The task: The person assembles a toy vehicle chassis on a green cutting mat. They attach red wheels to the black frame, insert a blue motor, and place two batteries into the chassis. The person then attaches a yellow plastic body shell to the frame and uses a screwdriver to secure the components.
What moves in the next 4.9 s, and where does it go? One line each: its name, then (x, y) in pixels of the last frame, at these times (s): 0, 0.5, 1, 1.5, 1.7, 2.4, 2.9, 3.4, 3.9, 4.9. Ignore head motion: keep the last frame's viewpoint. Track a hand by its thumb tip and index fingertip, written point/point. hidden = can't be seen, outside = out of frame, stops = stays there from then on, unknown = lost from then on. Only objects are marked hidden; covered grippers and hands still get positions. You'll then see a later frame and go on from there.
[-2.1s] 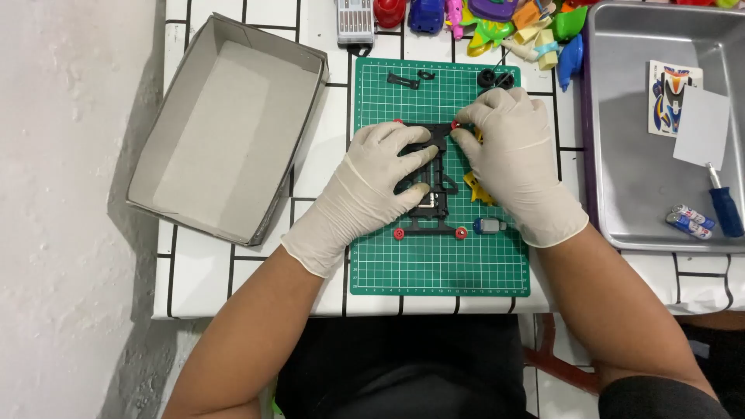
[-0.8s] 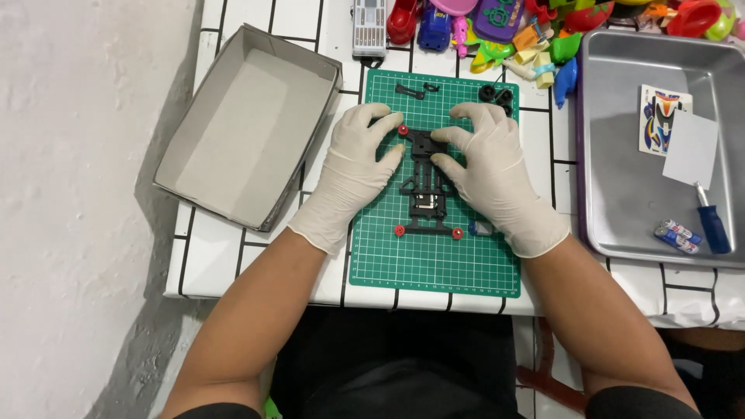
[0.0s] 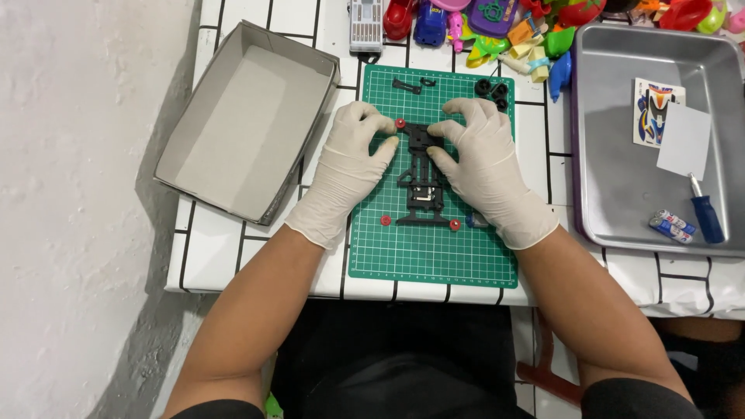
small red roller wheel: (385, 220) (385, 220) (381, 224) (420, 172) (421, 173) (417, 170) (396, 215) (391, 221) stops
left hand: (394, 140)/(393, 131) (413, 151)/(411, 120) (402, 149)/(404, 118) (426, 161)/(428, 159) (425, 166)/(426, 161) (419, 163)/(422, 162) (418, 177)/(433, 149) (416, 173)/(429, 163) stops
right hand: (433, 150)/(435, 136) (395, 211)/(394, 198) (383, 220)/(388, 217) (425, 173)/(424, 175) (424, 171)/(425, 172) (418, 170)/(420, 158) (396, 217)/(393, 208) (391, 219)/(390, 213) stops

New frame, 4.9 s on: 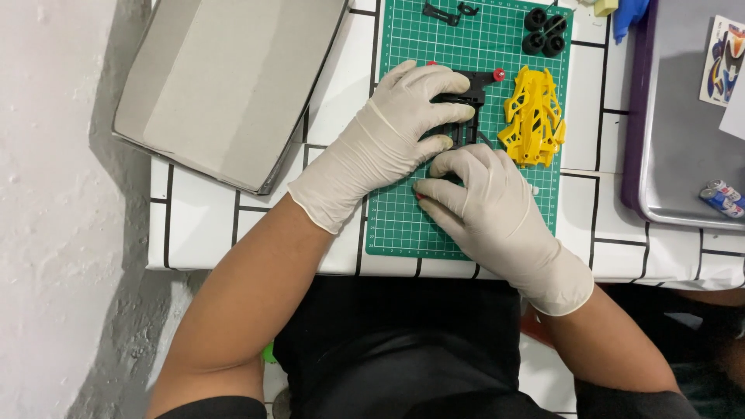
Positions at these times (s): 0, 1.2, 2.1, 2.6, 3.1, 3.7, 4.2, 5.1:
left hand: (447, 136)/(468, 124) (451, 141)/(474, 118) (450, 140)/(472, 120) (448, 134)/(471, 120) (449, 136)/(472, 119) (451, 143)/(473, 117) (449, 133)/(470, 112) (497, 120)/(494, 89)
right hand: (418, 193)/(420, 184) (492, 213)/(522, 204) (471, 201)/(473, 186) (424, 192)/(428, 179) (420, 193)/(434, 183) (477, 178)/(487, 158) (559, 158)/(564, 109) (587, 170)/(577, 113)

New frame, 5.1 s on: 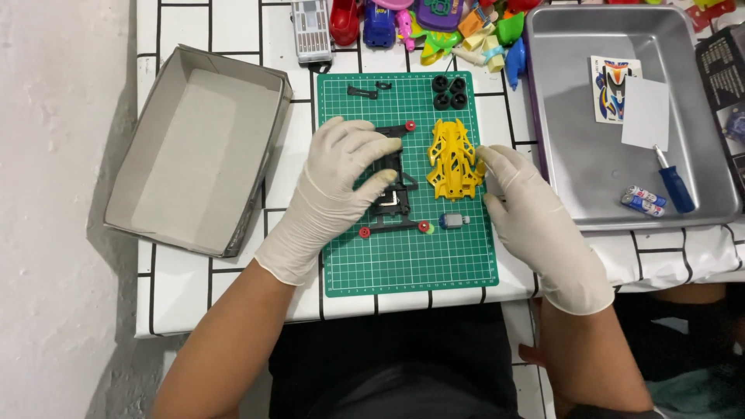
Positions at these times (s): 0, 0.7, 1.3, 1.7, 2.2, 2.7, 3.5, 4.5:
yellow plastic body shell: (453, 158) (453, 158) (453, 158) (453, 158) (453, 158) (451, 159) (461, 146) (387, 70)
small yellow spoiler: (480, 171) (480, 189) (495, 184) (477, 176) (473, 191) (464, 180) (461, 170) (398, 139)
left hand: (399, 169)/(395, 145) (457, 193)/(458, 151) (458, 169)/(461, 154) (469, 175)/(477, 163) (470, 187)/(463, 183) (440, 188)/(429, 165) (442, 172)/(447, 147) (383, 110)/(376, 88)
right hand: (499, 196)/(478, 151) (488, 194)/(482, 183) (506, 200)/(506, 185) (476, 185)/(486, 178) (477, 193)/(474, 183) (477, 190)/(477, 192) (458, 176)/(469, 176) (406, 141)/(410, 126)

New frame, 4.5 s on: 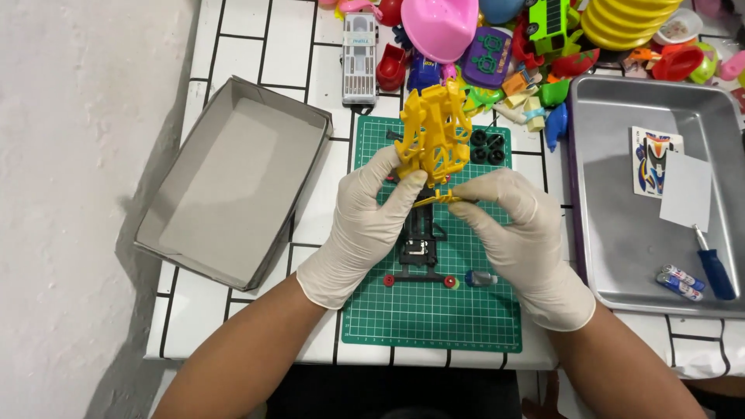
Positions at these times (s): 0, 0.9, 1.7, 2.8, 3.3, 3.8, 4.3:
yellow plastic body shell: (435, 132) (457, 161) (469, 182) (483, 186) (474, 189) (460, 148) (447, 147)
small yellow spoiler: (438, 199) (445, 198) (449, 203) (454, 217) (456, 217) (453, 202) (447, 202)
left hand: (427, 172)/(423, 150) (439, 188)/(436, 164) (455, 205)/(446, 178) (447, 212)/(446, 187) (447, 214)/(440, 187) (440, 203)/(435, 156) (447, 201)/(435, 162)
right hand: (445, 203)/(452, 190) (453, 196)/(458, 188) (463, 199)/(489, 153) (456, 223)/(469, 186) (458, 221)/(474, 185) (449, 206)/(451, 179) (436, 210)/(439, 186)

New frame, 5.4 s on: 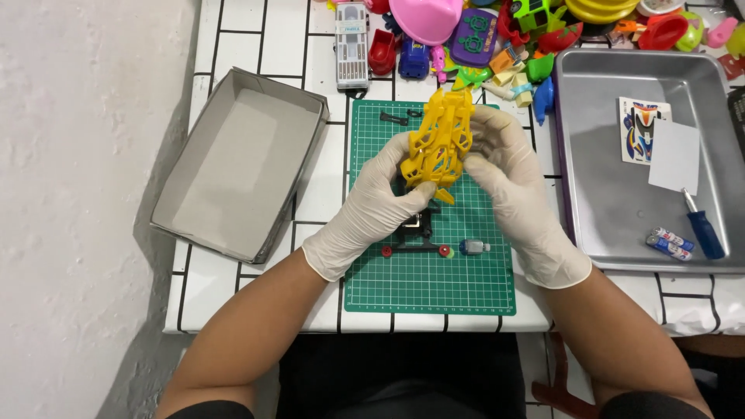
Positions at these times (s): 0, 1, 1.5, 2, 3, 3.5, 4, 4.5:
yellow plastic body shell: (440, 140) (430, 160) (436, 176) (437, 177) (434, 137) (427, 135) (432, 134) (451, 111)
small yellow spoiler: (441, 196) (425, 208) (423, 221) (423, 222) (425, 192) (421, 187) (433, 177) (439, 170)
left hand: (436, 184)/(435, 138) (424, 160)/(424, 139) (449, 176)/(438, 153) (449, 179)/(436, 151) (420, 157)/(419, 138) (409, 152)/(408, 135) (424, 166)/(416, 136) (428, 149)/(424, 110)
right hand: (460, 155)/(467, 109) (450, 168)/(459, 147) (455, 170)/(471, 126) (455, 172)/(471, 120) (445, 169)/(455, 133) (442, 172)/(454, 144) (450, 163)/(465, 150) (467, 149)/(471, 144)

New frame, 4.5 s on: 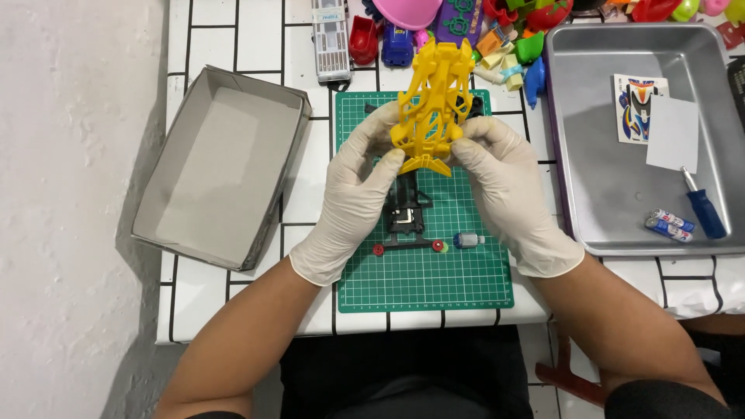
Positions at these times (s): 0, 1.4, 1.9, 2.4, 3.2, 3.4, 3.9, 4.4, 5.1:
yellow plastic body shell: (434, 101) (426, 91) (425, 97) (428, 98) (429, 108) (428, 101) (424, 99) (417, 105) (425, 109)
small yellow spoiler: (425, 164) (426, 160) (424, 159) (423, 158) (423, 156) (422, 155) (422, 157) (422, 165) (460, 139)
left hand: (411, 143)/(404, 102) (397, 144)/(401, 132) (399, 140)/(405, 134) (399, 140)/(402, 136) (400, 140)/(405, 138) (396, 139)/(398, 132) (395, 139)/(395, 138) (395, 148)/(396, 153) (388, 146)/(403, 136)
right hand: (454, 140)/(458, 134) (452, 148)/(451, 141) (445, 149)/(449, 142) (443, 147)/(446, 140) (444, 144)/(447, 136) (444, 145)/(447, 138) (440, 149)/(445, 142) (413, 179)/(434, 118) (454, 150)/(453, 115)

